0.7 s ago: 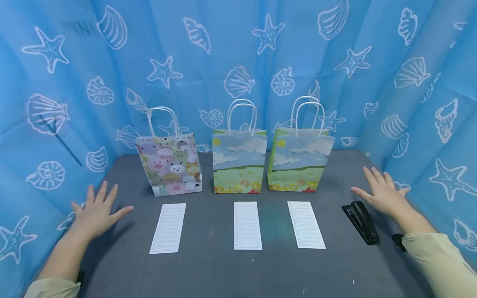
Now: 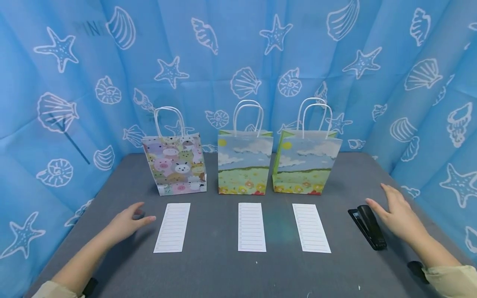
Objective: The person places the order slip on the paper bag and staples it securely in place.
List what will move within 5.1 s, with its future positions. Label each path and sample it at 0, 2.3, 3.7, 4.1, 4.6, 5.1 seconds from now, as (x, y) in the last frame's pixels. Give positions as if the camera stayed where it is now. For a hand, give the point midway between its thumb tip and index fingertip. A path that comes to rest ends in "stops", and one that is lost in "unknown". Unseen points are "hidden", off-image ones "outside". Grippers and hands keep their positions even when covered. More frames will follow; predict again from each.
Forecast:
white lined order slip: (173, 227) (173, 226) (172, 224) (171, 224) (174, 215) (176, 204)
left hand: (154, 210) (167, 229) (171, 230) (172, 228) (176, 219) (178, 209)
right hand: (380, 190) (241, 205) (193, 215) (188, 217) (189, 212) (190, 202)

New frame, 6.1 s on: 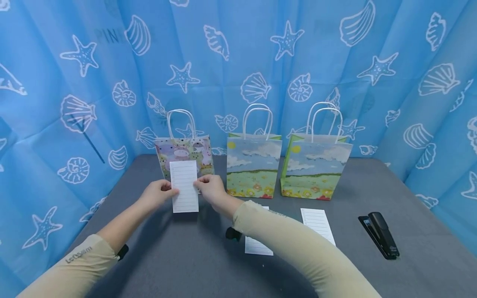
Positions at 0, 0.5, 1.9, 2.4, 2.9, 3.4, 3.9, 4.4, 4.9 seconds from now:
white lined order slip: (184, 186) (183, 174) (185, 164) (187, 162) stops
left hand: (180, 191) (169, 163) (181, 143) stops
right hand: (198, 183) (196, 174) (198, 161) (200, 161) (207, 170) (228, 171) (260, 169) (288, 164) (316, 160)

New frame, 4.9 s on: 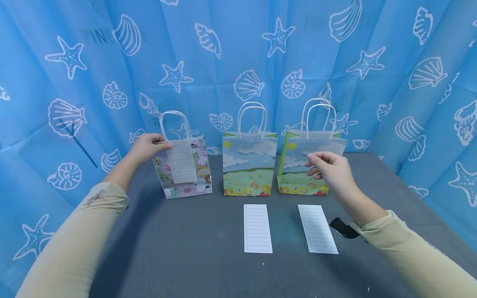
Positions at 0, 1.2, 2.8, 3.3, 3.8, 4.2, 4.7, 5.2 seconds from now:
black stapler: (375, 224) (375, 224) hidden hidden hidden (355, 200) (330, 190) (309, 185)
right hand: (312, 156) (365, 169) unknown

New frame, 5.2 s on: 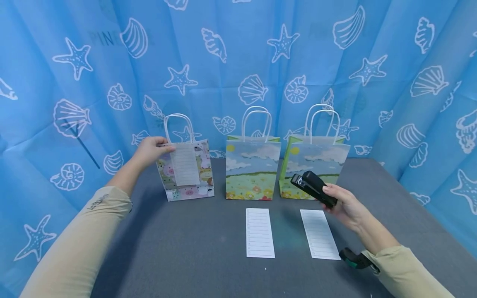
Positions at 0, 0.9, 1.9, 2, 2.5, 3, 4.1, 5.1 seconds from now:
black stapler: (315, 189) (285, 176) (259, 197) (256, 200) (236, 187) (211, 174) (185, 119) (177, 129)
right hand: (326, 186) (302, 167) (265, 186) (262, 187) (243, 174) (217, 160) (186, 125) (179, 132)

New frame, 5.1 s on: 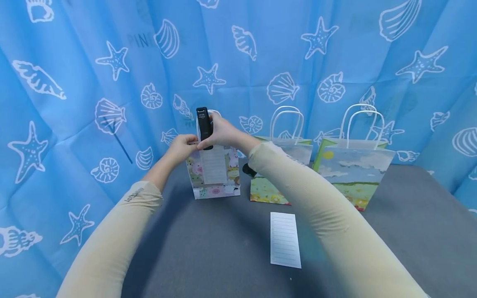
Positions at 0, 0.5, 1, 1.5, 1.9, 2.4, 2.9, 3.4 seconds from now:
black stapler: (204, 128) (206, 129) (208, 129) (209, 129) (209, 129) (208, 126) (231, 114) (293, 120)
left hand: (206, 145) (206, 146) (210, 147) (218, 144) (216, 146) (208, 147) (206, 146) (199, 138)
right hand: (206, 131) (208, 135) (209, 134) (209, 131) (208, 131) (208, 127) (232, 112) (299, 109)

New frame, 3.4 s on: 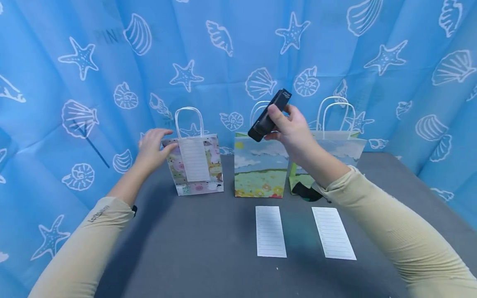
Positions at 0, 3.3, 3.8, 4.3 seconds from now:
black stapler: (270, 115) (389, 217) (383, 220) (383, 220)
left hand: (179, 137) (188, 183) (188, 184) (192, 188)
right hand: (275, 104) (412, 220) (400, 227) unknown

